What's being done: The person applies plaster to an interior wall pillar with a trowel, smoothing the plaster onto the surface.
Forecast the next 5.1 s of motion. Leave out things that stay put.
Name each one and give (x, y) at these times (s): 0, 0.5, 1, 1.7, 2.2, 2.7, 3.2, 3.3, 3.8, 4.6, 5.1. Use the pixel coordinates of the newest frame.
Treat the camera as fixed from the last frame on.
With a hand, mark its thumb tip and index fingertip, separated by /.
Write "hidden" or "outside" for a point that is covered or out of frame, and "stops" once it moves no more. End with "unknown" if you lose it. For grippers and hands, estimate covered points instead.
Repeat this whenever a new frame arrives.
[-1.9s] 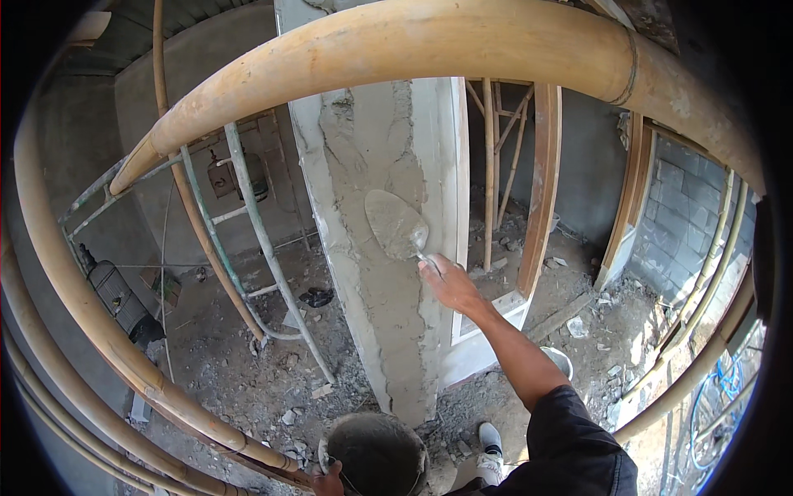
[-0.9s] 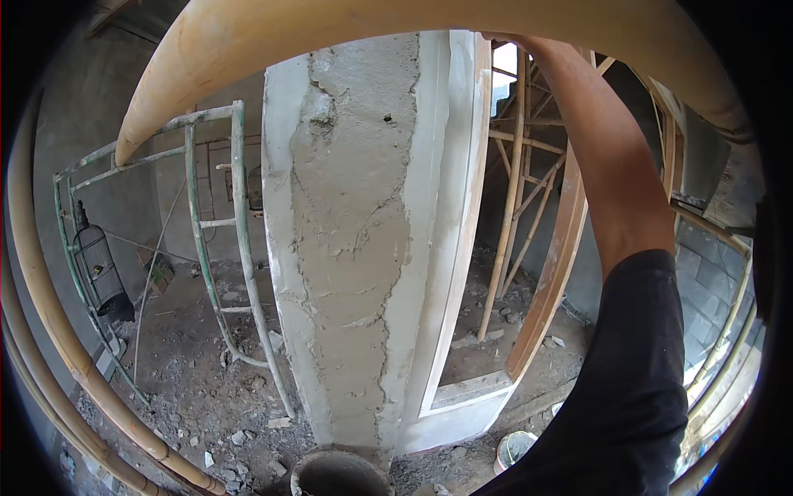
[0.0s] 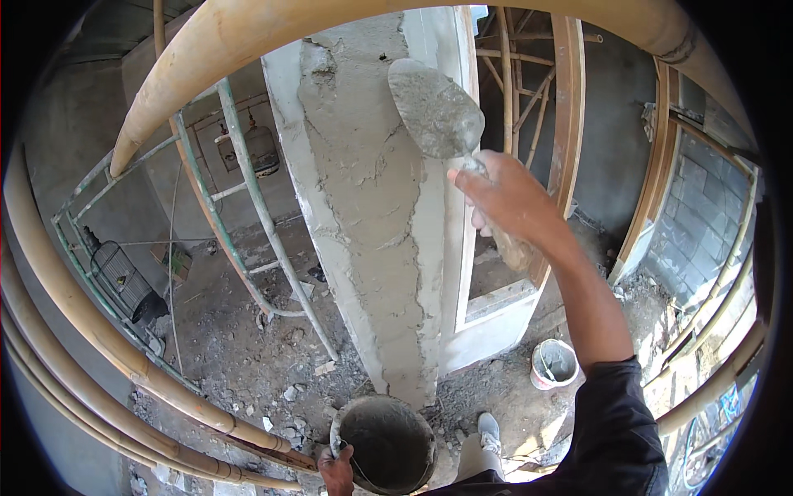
metal trowel with wooden handle: (447, 126) (421, 103) (446, 98) (413, 330) (409, 451) (405, 457) (432, 421) (430, 427) (413, 413) (399, 418) (386, 425)
black mortar bucket: (384, 444) (389, 453) (393, 454) (410, 455) (419, 434) (417, 446) (417, 442) (419, 443) (403, 441) (391, 446) (399, 449)
left hand: (350, 449)/(346, 449) (351, 457)/(345, 456) (356, 455)/(351, 454) (374, 453)/(370, 456) (397, 433)/(390, 439) (384, 440)/(380, 445) (387, 435)/(384, 438) (389, 434)/(384, 438) (364, 439)/(359, 438) (357, 440)/(352, 441) (367, 436)/(360, 442)
right hand: (456, 178)/(470, 186) (457, 168)/(478, 161) (463, 153)/(482, 161) (462, 372)/(466, 351) (426, 465)/(426, 458) (420, 470)/(429, 475) (448, 447)/(455, 444) (441, 452)/(447, 448) (435, 440)/(435, 438) (423, 444)/(422, 442) (417, 441)/(409, 428)

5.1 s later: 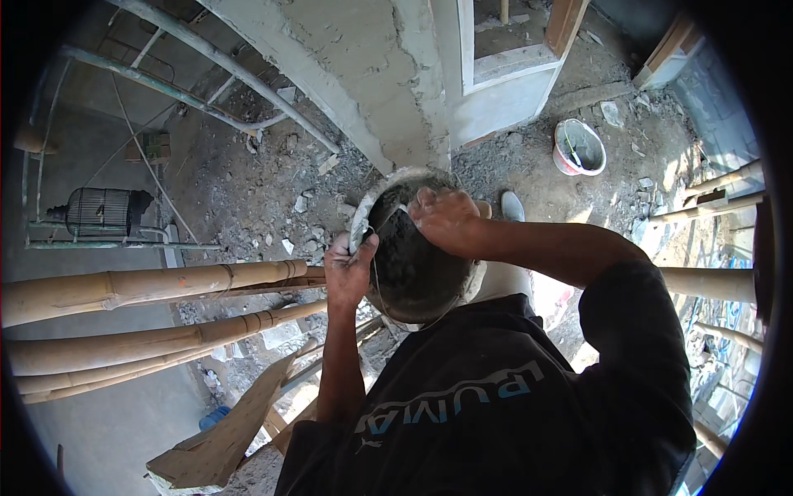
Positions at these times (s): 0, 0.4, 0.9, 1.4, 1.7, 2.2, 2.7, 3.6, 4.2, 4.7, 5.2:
metal trowel with wooden handle: (396, 216) (409, 247) (397, 263) (436, 206) (437, 246) (400, 223) (434, 218) (380, 201) hidden outside hidden
black mortar bucket: (415, 248) (421, 240) (402, 236) (406, 240) (420, 239) (400, 217) (391, 230) (357, 237) (365, 256) (375, 259) (404, 223)
left hand: (374, 237)/(367, 247) (381, 225)/(377, 232) (370, 242)/(367, 255) (390, 230)/(381, 240) (403, 227)/(391, 235) (346, 218)/(342, 225) (355, 224)/(349, 232) (312, 237)/(312, 252) (323, 253)/(323, 265) (338, 259)/(335, 271) (367, 237)/(368, 243)
right hand: (437, 232)/(425, 215) (452, 263)/(447, 254) (419, 286)/(431, 285) (453, 248)/(466, 246) (451, 268)/(462, 268) (446, 261)/(445, 243) (457, 255)/(465, 244) (417, 244)/(423, 246) outside (301, 27)/outside unknown

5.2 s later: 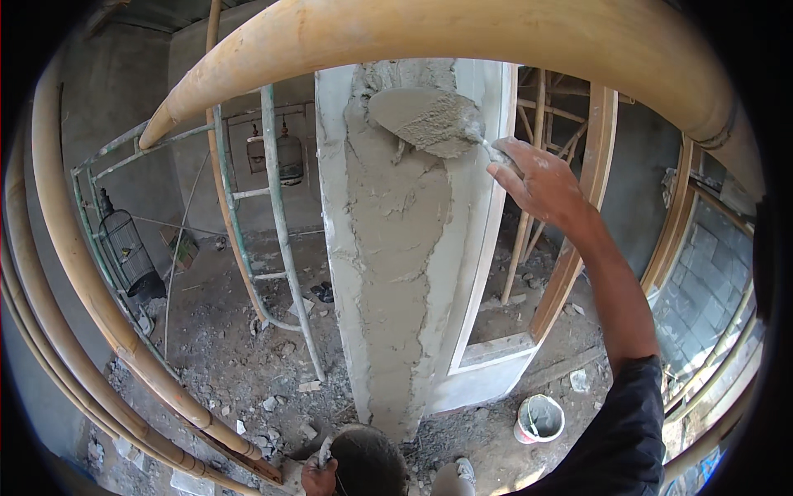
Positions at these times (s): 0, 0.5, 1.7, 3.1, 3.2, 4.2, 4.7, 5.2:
metal trowel with wooden handle: (436, 125) (397, 50) (397, 33) (379, 26) (381, 30) (411, 26) (426, 24) (396, 146)
black mortar bucket: (362, 463) (370, 444) (358, 434) (352, 443) (354, 442) (359, 442) (361, 442) (356, 469)
left hand: (327, 462)/(325, 466) (338, 457)/(340, 453) (337, 458)/(334, 458) (335, 463)/(332, 468) (336, 461)/(332, 467) (343, 465)/(341, 467) (338, 465)/(332, 465) (323, 480)/(319, 478)
right hand: (491, 166)/(499, 145) (459, 55)/(464, 37) (468, 38)/(468, 19) (464, 23)/outside (463, 26)/outside (468, 8)/(475, 1) (474, 39)/(489, 50) (446, 183)/(457, 168)

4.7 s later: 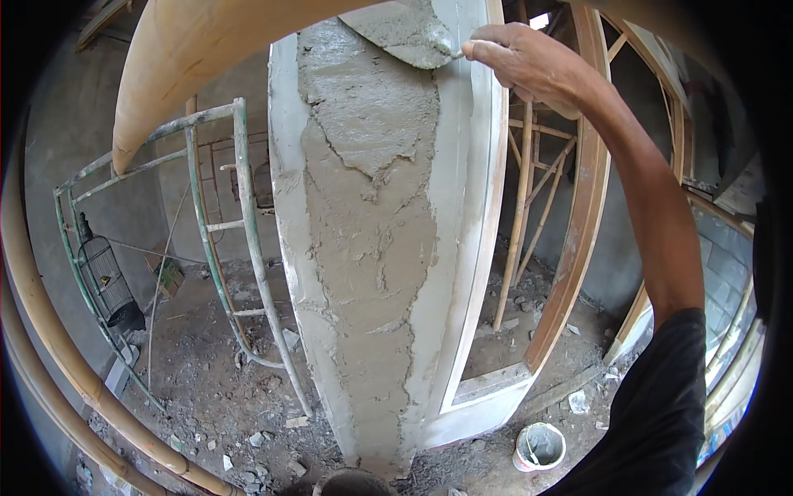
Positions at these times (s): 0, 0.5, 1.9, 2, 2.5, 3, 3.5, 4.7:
metal trowel with wooden handle: (409, 33) (377, 179) outside outside (346, 33) (383, 189) (396, 318) outside
black mortar bucket: (353, 485) outside hidden hidden hidden outside outside hidden
right hand: (465, 47)/(483, 62) (436, 221)/(448, 201) outside outside (441, 66)/(458, 72) (435, 234)/(452, 213) (451, 335)/(457, 313) outside

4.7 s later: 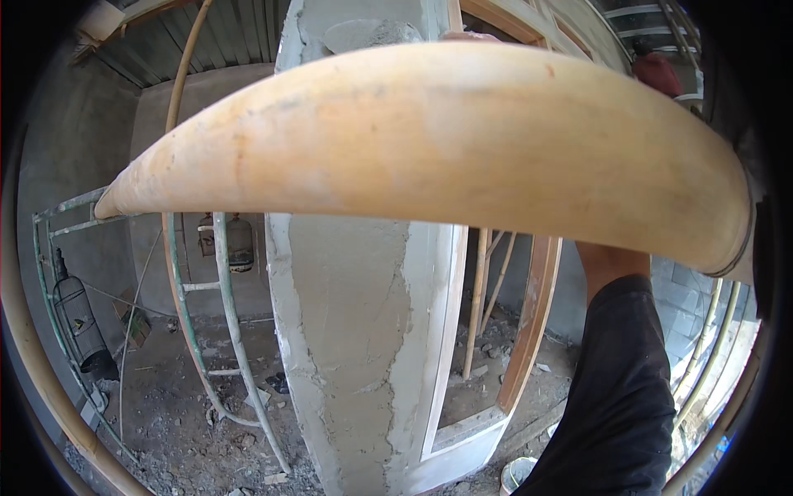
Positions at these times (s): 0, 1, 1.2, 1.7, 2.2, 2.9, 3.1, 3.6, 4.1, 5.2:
metal trowel with wooden handle: (375, 35) (445, 61) (445, 194) (405, 328) (420, 259) (573, 174) (501, 159) (492, 170) (533, 168) (409, 349)
right hand: (486, 31)/(493, 29) (487, 110)/(505, 110) (474, 204)/(498, 188) (443, 370)/(459, 359) (476, 294)/(490, 283) (527, 138)/(547, 132) (547, 181)/(556, 166) (549, 186)/(563, 168) (581, 203)/(597, 191) (461, 356)/(468, 346)

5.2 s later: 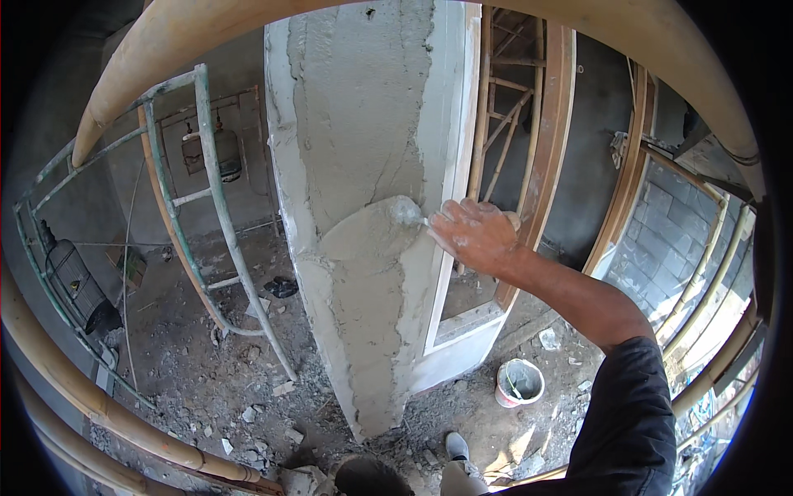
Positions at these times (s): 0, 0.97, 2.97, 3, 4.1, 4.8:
metal trowel with wooden handle: (382, 229) outside hidden hidden (397, 59) (373, 302)
black mortar bucket: (370, 477) hidden (375, 466) (376, 466) (371, 484) outside
left hand: (343, 494)/(337, 490) (337, 475)/(342, 473) (343, 484)/(344, 486) (344, 484)/(346, 486) outside/(329, 495) outside
right hand: (436, 229)/(442, 218) outside (476, 2)/(491, 1) (482, 3)/(498, 3) (434, 96)/(443, 93) (402, 330)/(411, 324)

